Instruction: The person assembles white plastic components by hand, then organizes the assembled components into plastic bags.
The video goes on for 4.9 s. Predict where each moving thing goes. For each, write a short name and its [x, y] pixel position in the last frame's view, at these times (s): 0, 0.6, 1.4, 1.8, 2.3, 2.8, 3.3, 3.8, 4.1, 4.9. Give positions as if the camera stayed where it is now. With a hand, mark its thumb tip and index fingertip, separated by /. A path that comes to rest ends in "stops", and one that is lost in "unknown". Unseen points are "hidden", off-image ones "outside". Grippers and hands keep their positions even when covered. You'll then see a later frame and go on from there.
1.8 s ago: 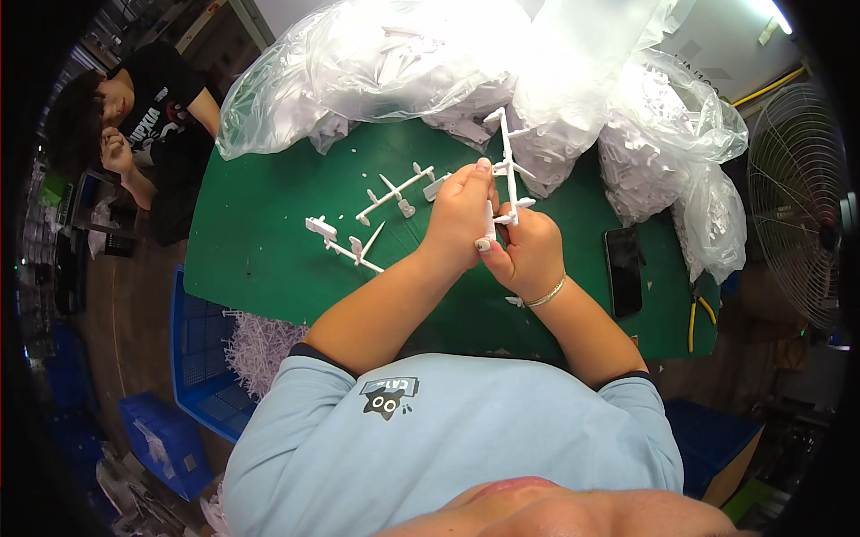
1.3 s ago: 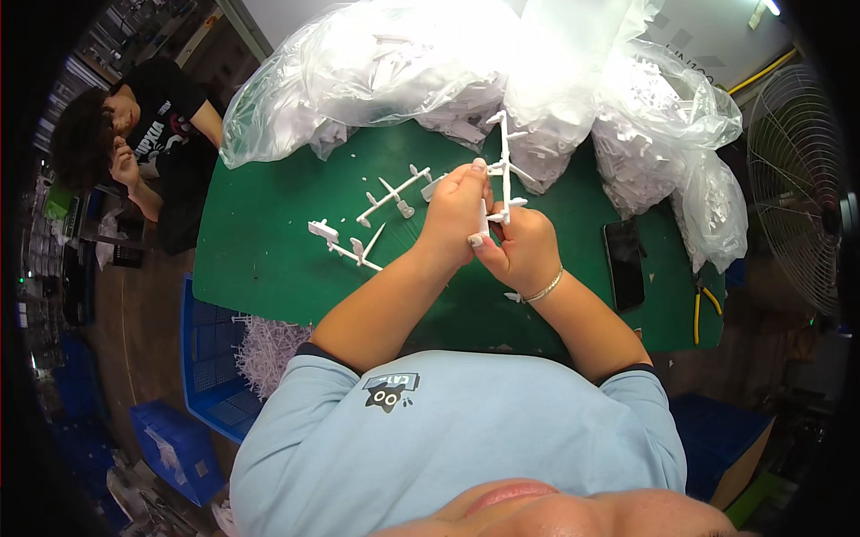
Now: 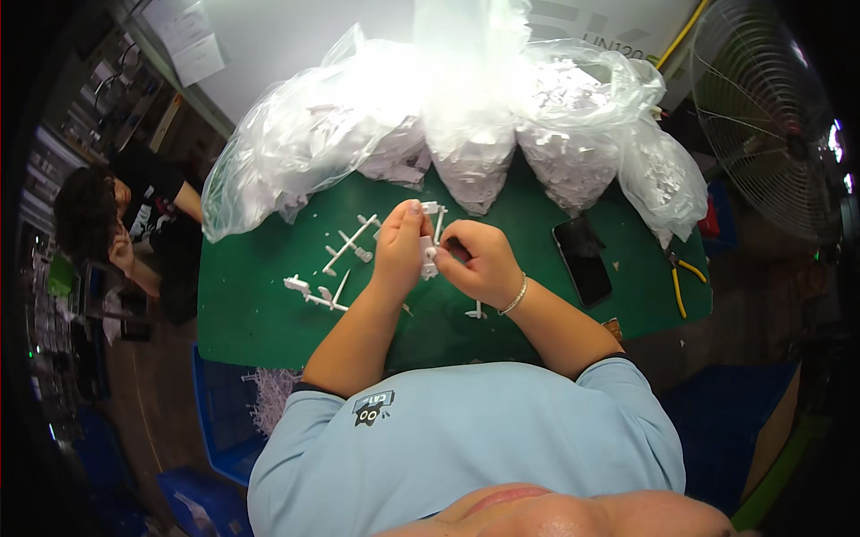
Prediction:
white plastic sprue: [438, 228] [436, 237] [433, 249] stops
white plastic sprue: [349, 243] [349, 243] [349, 243] [354, 240] [444, 192] [462, 201] [476, 207] [489, 224] [490, 222] [480, 222]
black pen-shaped craft knife: [454, 248] [676, 191] [586, 201] [454, 221] [483, 220] [483, 226] hidden hidden hidden hidden
white rectangular plastic part: [427, 258] [486, 204] hidden hidden hidden hidden hidden hidden hidden hidden
white rectangular plastic part: [386, 229] [386, 229] [386, 229] [390, 226] [455, 251] [459, 251] [469, 263] [475, 276] [473, 273] [466, 265]
left hand: [412, 201]/[423, 229] [514, 209]/[500, 203] [286, 239]/[279, 234] [338, 260]/[328, 255] [402, 183]/[394, 166] [429, 203]/[442, 215] [434, 207]/[452, 224] [451, 220]/[462, 241] [450, 216]/[461, 237] [441, 205]/[451, 228]
right hand: [437, 256]/[446, 247] [662, 178]/[661, 191] [564, 191]/[581, 208] [436, 224]/[459, 224] [459, 220]/[462, 217] [482, 217]/[467, 225] [457, 226]/[459, 223] [462, 231]/[467, 236] stops

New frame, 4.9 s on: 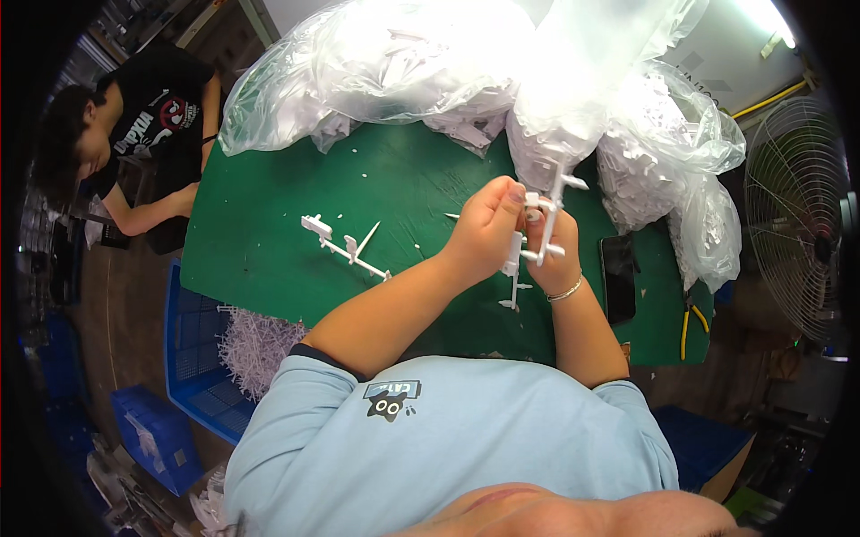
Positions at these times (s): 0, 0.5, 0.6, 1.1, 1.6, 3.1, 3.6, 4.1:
white plastic sprue: [552, 215] [515, 167] [516, 168] [524, 180] [526, 184] [530, 229] [526, 252] [526, 252]
black pen-shaped craft knife: hidden hidden hidden hidden hidden [557, 231] [720, 244] [680, 266]
white rectangular plastic part: [513, 252] [491, 221] [493, 222] [497, 231] [495, 234] [501, 271] [552, 209] hidden
left hand: [517, 184]/[517, 211] [478, 151]/[488, 184] [479, 153]/[490, 185] [488, 161]/[498, 194] [491, 162]/[501, 193] [533, 218]/[524, 240] [574, 158]/[552, 175] [655, 147]/[658, 137]
right hand: [525, 211]/[524, 225] [498, 239]/[507, 220] [490, 253]/[508, 224] [468, 261]/[502, 233] [467, 261]/[501, 244] [541, 234]/[546, 243] [710, 233]/[710, 246] [670, 249]/[671, 266]

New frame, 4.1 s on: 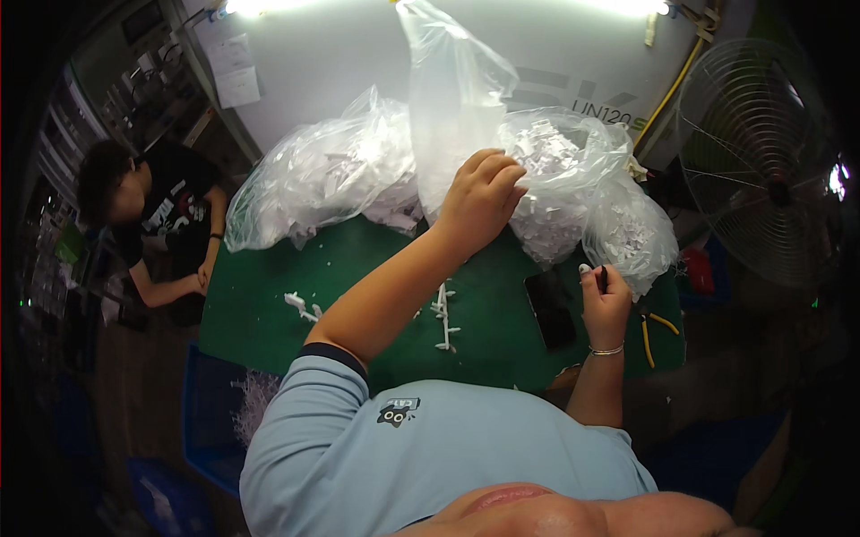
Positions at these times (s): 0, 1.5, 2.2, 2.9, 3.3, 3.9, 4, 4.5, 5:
white plastic sprue: [310, 317] [432, 283] [425, 288] [424, 296] stops
black pen-shaped craft knife: [602, 279] [456, 256] [450, 251] hidden hidden [441, 271] [441, 271] hidden hidden
white rectangular plastic part: [294, 301] [424, 247] [415, 250] [420, 255] stops
left hand: [524, 186]/[522, 177] [418, 249]/[427, 226] [416, 245]/[429, 262] [420, 253]/[436, 265] [421, 253]/[438, 264] [423, 258]/[434, 275] stops
right hand: [585, 267]/[594, 283] [441, 267]/[440, 267] [436, 263]/[440, 258] [422, 276]/[442, 277] [423, 273]/[442, 279] [421, 275]/[440, 284] [420, 275]/[439, 284] stops

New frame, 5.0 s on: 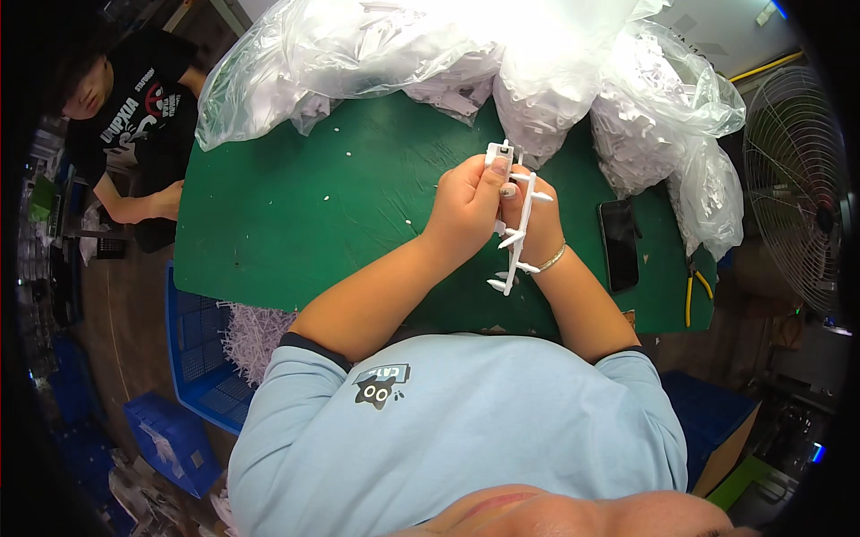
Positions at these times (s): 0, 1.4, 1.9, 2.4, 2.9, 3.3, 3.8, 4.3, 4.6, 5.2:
white plastic sprue: [520, 234] [479, 191] [476, 192] [479, 197] [484, 211] [466, 232] stops
black pen-shaped craft knife: hidden hidden hidden hidden hidden [540, 203] [514, 202] [589, 202] [710, 204] [712, 186]
white rectangular plastic part: [499, 161] [463, 127] [462, 123] [467, 126] [447, 106] [419, 96] [499, 129] [488, 117] [460, 109] [478, 128]
left hand: [500, 159]/[507, 186] [465, 124]/[467, 160] [466, 123]/[462, 162] [471, 127]/[467, 161] [452, 109]/[457, 138] [427, 91]/[433, 123] [506, 135]/[484, 155] [490, 132]/[490, 139] [464, 125]/[468, 110] [476, 139]/[473, 136]
right hand: [494, 181]/[498, 199] [473, 196]/[486, 197] [471, 197]/[479, 196] [470, 201]/[482, 201] [475, 206]/[494, 213] [529, 213]/[552, 211] [495, 203]/[499, 198] [573, 195]/[564, 193] [699, 189]/[696, 189] [701, 171]/[703, 178]

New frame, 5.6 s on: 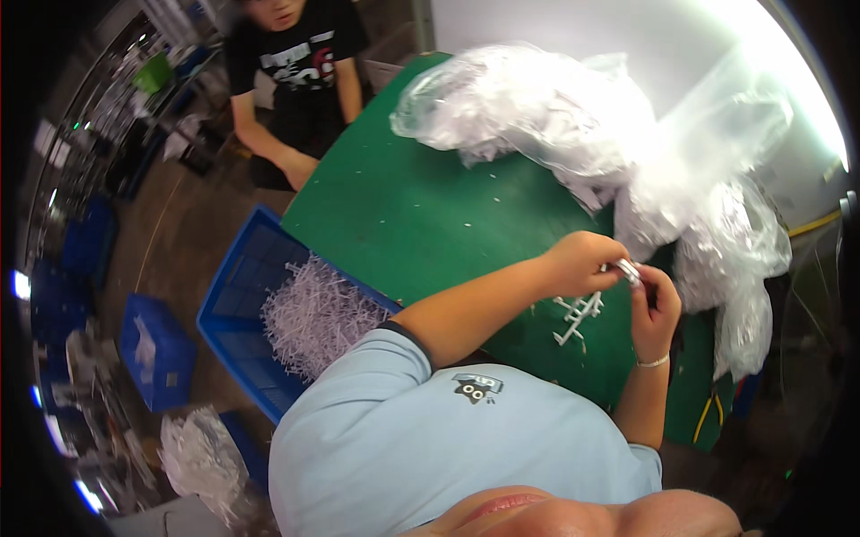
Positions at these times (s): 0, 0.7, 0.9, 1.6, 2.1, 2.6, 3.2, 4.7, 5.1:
white plastic sprue: [580, 270] [580, 270] [580, 270] [557, 265] [557, 262] [557, 259] [491, 233] hidden hidden
white plastic sprue: [595, 303] [595, 303] [595, 303] [603, 287] [608, 292] [606, 272] [518, 258] hidden hidden
white plastic sprue: [578, 309] [578, 309] [578, 309] [560, 283] [560, 278] [560, 273] [490, 252] hidden hidden
white plastic sprue: [574, 325] hidden hidden hidden hidden hidden [508, 250] hidden hidden
black pen-shaped craft knife: [649, 293] [785, 260] [717, 308] [641, 302] [642, 298] [642, 298] [647, 300] [640, 302] [641, 280]
left hand: [619, 274]/[622, 264] [610, 337]/[619, 286] [590, 347]/[603, 297] [585, 307]/[588, 260] [600, 299]/[595, 249] [583, 278]/[584, 248] [500, 263]/[510, 239] [322, 268]/[325, 262] [454, 264]/[463, 264]
right hand: [634, 283]/[636, 270] [774, 246]/[783, 244] [713, 289]/[719, 284] [634, 295]/[637, 295] [634, 292]/[636, 294] [637, 289]/[642, 297] [642, 292]/[648, 296] [636, 296]/[643, 305] [629, 291]/[646, 276]

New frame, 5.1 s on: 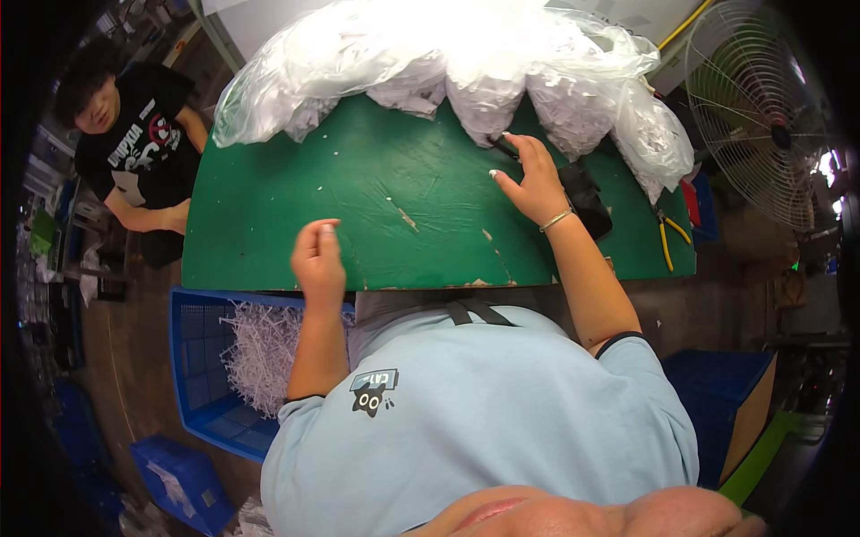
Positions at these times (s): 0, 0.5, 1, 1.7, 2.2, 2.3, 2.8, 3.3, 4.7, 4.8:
clear bag of white plastic parts: [580, 87] [576, 89] [566, 59] [576, 68] [568, 85] stops
small clear bag of white plastic parts: [654, 141] [654, 141] [654, 141] [654, 141] [654, 141] [654, 141] [654, 141] [658, 141] [668, 93] [670, 112]
left hand: [324, 229]/[333, 225] [389, 225]/[387, 228] [389, 231]/[388, 236] [385, 227]/[384, 231] [519, 171]/[509, 140] [550, 159]/[539, 115] [544, 174]/[534, 137] [400, 213]/[392, 199] [389, 238]/[385, 222] [387, 240]/[383, 224]
right hand: [506, 166]/[515, 143] [544, 49]/[550, 46] outside [606, 7]/[614, 9] [599, 36]/[601, 24] [596, 43]/[600, 28] [688, 150]/[701, 137] [633, 169]/[674, 139] [677, 119]/[686, 132] [669, 128]/[686, 142]

